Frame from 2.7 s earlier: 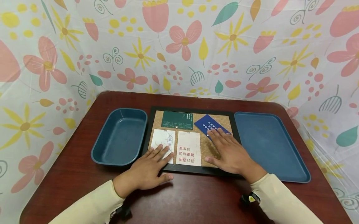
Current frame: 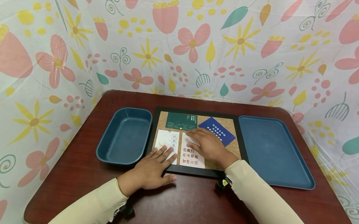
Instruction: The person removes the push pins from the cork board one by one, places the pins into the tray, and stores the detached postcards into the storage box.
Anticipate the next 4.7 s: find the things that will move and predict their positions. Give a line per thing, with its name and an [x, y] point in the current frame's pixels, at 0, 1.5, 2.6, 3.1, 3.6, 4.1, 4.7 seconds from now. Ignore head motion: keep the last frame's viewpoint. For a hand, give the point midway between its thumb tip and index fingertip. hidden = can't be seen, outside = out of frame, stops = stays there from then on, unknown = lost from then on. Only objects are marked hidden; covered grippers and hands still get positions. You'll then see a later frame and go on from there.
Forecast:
right hand: [193, 139] [186, 136] [184, 137] [183, 135] [181, 135] [180, 134] [179, 133]

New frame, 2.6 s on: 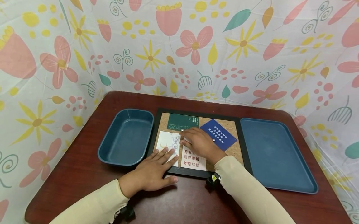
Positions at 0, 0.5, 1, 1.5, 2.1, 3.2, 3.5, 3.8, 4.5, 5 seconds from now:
right hand: [185, 138] [184, 137] [183, 136] [182, 136] [180, 135] [178, 133] stops

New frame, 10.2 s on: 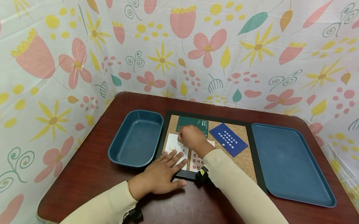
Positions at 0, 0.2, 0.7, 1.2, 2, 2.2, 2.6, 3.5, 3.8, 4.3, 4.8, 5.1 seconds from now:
small silver push pin: hidden hidden hidden [186, 135] [190, 135] [191, 135] [196, 137] [201, 137] [203, 138] [206, 138] [210, 139] [212, 139]
right hand: [187, 138] [188, 138] [190, 137] [193, 137] [198, 138] [198, 137] [203, 140] [208, 140] [209, 140] [212, 140] [216, 141] [219, 141]

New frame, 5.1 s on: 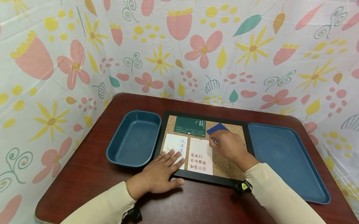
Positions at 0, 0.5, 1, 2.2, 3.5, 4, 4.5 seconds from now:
small silver push pin: [209, 139] [212, 139] [214, 139] [222, 141] [228, 142] [230, 143] [233, 144]
right hand: [216, 140] [217, 140] [220, 141] [228, 142] [235, 144] [238, 145] [241, 145]

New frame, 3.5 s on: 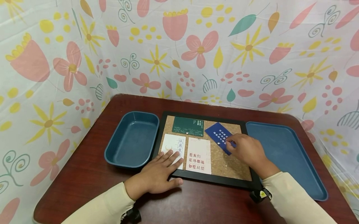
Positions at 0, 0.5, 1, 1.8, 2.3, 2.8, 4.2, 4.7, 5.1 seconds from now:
small silver push pin: [226, 141] [228, 142] [231, 142] [234, 143] [237, 143] [240, 144] [248, 146] [251, 147] [254, 148]
right hand: [233, 143] [235, 144] [239, 144] [241, 146] [245, 146] [247, 146] [254, 149] [258, 149] [261, 150]

